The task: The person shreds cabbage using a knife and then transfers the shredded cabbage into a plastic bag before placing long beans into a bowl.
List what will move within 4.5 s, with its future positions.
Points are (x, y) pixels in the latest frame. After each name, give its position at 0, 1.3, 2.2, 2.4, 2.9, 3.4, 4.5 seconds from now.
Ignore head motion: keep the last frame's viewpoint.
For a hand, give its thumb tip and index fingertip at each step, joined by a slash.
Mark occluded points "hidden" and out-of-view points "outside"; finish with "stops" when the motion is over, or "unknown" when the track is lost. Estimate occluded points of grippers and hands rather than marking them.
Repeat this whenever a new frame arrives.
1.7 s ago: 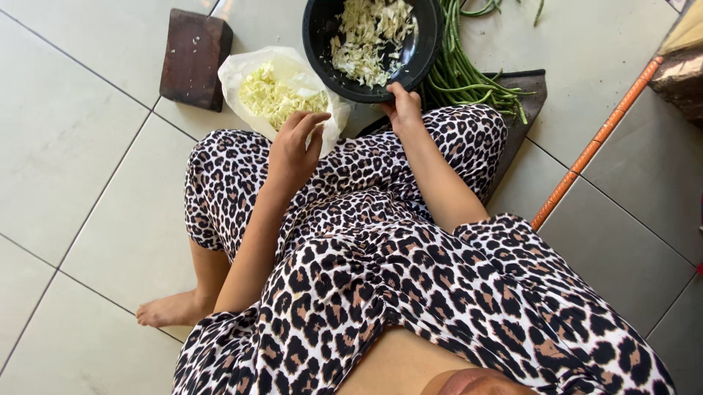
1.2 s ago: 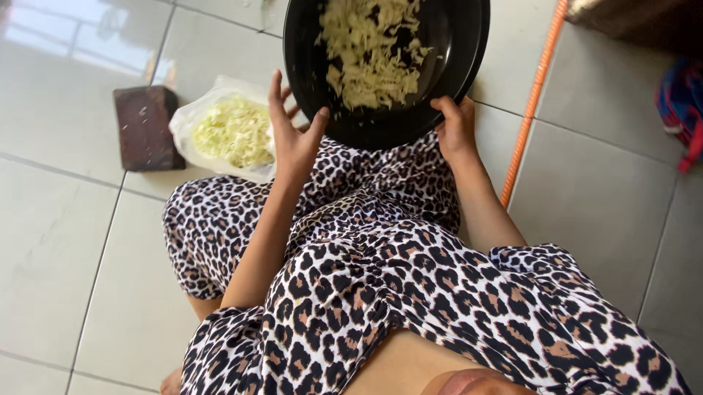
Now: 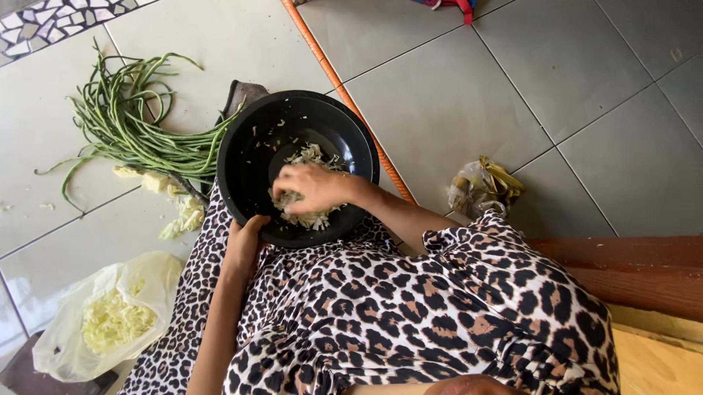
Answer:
black plastic bowl: (298, 168) (277, 167) (207, 167) (189, 181) (178, 189) (148, 217) outside
handful of shredded cabbage: (308, 189) (303, 174) (257, 184) (247, 180) (225, 198) (202, 214) hidden
left hand: (265, 218)/(267, 212) (256, 227)/(253, 216) (221, 246)/(214, 231) (211, 257)/(197, 240) (207, 256)/(187, 240) (182, 275)/(149, 262) outside
right hand: (290, 212)/(278, 194) (267, 227)/(250, 196) (195, 166)/(172, 152) (205, 228)/(188, 229) (216, 235)/(190, 202) (180, 262)/(157, 245) (80, 299)/(66, 294)

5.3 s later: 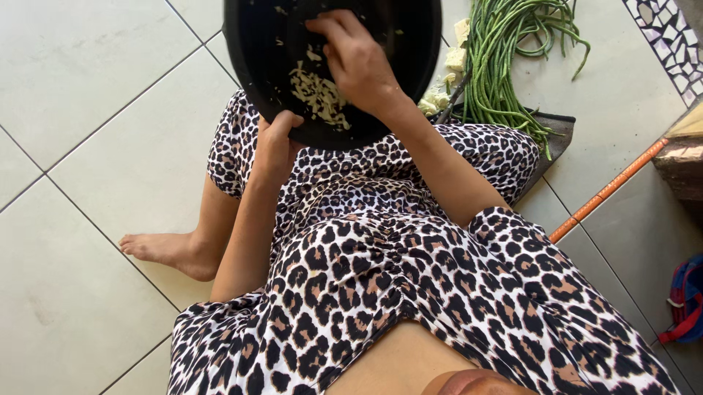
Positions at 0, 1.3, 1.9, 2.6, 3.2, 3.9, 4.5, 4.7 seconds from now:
black plastic bowl: (332, 55) (361, 57) (303, 38) (254, 41) (328, 28) (317, 37) (152, 91) (148, 102)
left hand: (298, 115)/(300, 106) (330, 100)/(318, 84) (285, 72)/(267, 65) (251, 81)/(233, 68) (302, 59)/(263, 20) (293, 78)/(261, 37) (184, 114)/(184, 110) (178, 124)/(185, 115)
right hand: (330, 51)/(314, 33) (331, 101)/(332, 94) (350, 8)/(351, 31) outside/(366, 11) (339, 79)/(334, 54) (376, 68)/(369, 65) (298, 104)/(289, 100) (265, 117)/(254, 113)

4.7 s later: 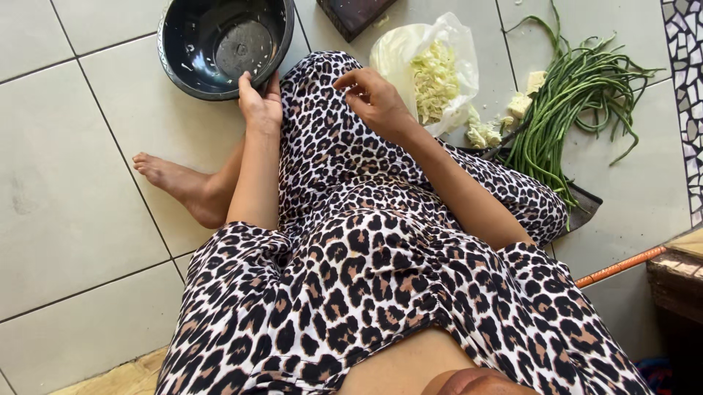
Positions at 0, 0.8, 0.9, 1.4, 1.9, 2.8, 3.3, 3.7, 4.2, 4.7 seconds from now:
white plastic bag of cabbage: (428, 75) (445, 82) (444, 83) (511, 76) (456, 128) (462, 172) (471, 169) (466, 170) (458, 167) (468, 175)
left hand: (245, 69)/(254, 63) (430, 55)/(422, 37) (427, 36)/(425, 32) (428, 4)/(436, 1) (460, 148)/(477, 108) (475, 160)/(478, 161) (476, 169)/(474, 166) (476, 185)/(479, 177) (460, 177)/(448, 170) (523, 168)/(503, 164)
right hand: (349, 94)/(340, 87) (478, 130)/(481, 118) (496, 124)/(505, 118) (623, 97)/(605, 98) (522, 141)/(515, 140) (491, 173)/(494, 162) (468, 179)/(482, 168) (484, 172)/(488, 160) (511, 170)/(509, 166) (495, 183)/(502, 167)

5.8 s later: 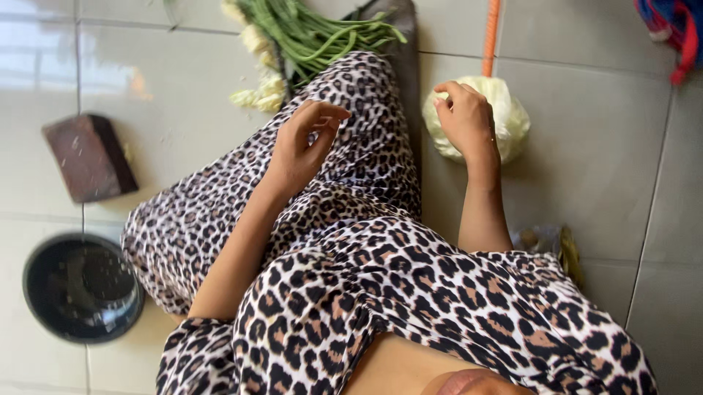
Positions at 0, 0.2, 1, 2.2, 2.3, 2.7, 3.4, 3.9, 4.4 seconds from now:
black plastic bowl: (83, 287) (83, 287) (83, 287) (109, 187) (138, 161) (182, 122) (189, 95) (205, 82) (190, 84)
white plastic bag of cabbage: (479, 118) (456, 119) stops
left hand: (333, 126)/(345, 116) (267, 140)/(273, 130) (114, 302)/(96, 300) (102, 262)/(101, 257) (118, 239)/(119, 233) (165, 189)/(168, 187) (170, 156)/(167, 158) (181, 143)/(177, 146) (176, 145)/(173, 147)
right hand: (436, 103)/(436, 92) (337, 102)/(331, 86) (124, 304)/(106, 306) (221, 146)/(214, 145) (248, 120)/(241, 117) (273, 70)/(274, 67) (290, 52)/outside (293, 75)/outside (301, 92)/(286, 13)

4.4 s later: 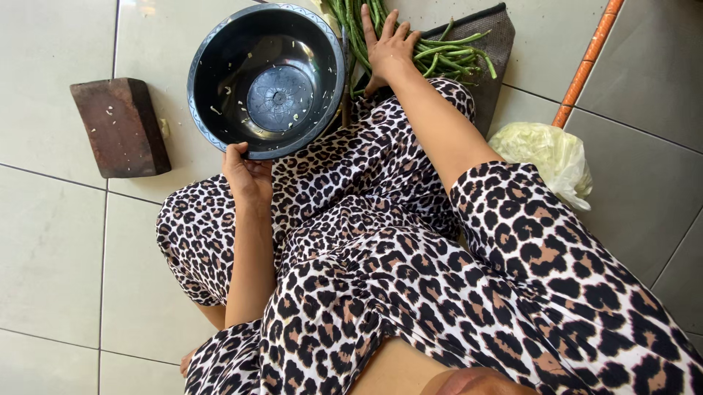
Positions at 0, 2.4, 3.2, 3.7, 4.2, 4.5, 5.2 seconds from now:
black plastic bowl: (267, 81) (265, 99) stops
bundle of long green beans: (390, 38) hidden (262, 88) (278, 92) (274, 95) (246, 126) (210, 179)
left hand: (243, 142)/(239, 143) (221, 125)/(129, 126) (222, 105)/(222, 89) (249, 110)/(213, 94) (220, 109)/(185, 92) (157, 147)/(131, 136) (152, 237)/(141, 231)

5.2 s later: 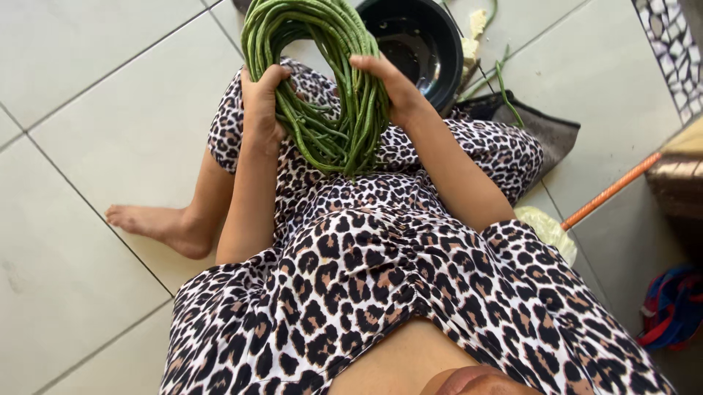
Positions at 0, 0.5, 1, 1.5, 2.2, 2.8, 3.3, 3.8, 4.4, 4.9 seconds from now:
bundle of long green beans: (316, 79) (225, 119) (168, 116) (169, 86) stops
few loose long beans: (502, 86) (502, 86) (502, 86) (502, 86) (491, 95) (500, 109) (505, 105) (501, 81) (431, 63) (424, 77)
left hand: (287, 69)/(268, 58) (162, 125)/(148, 125) (143, 153)/(97, 164) (269, 88)/(251, 59) (500, 87)/(513, 70) (501, 72)/(503, 61) (502, 37)/(501, 13) (539, 96)/(536, 91) (474, 84)/(468, 63) (479, 81)/(486, 79)
right hand: (356, 58)/(346, 56) (214, 108)/(218, 68) (214, 103)/(206, 84) (395, 74)/(391, 63) (512, 94)/(541, 88) (583, 53)/(564, 71) (596, 60)/(590, 60) (631, 41)/(608, 43) (492, 41)/(482, 45) (496, 104)/(510, 98)

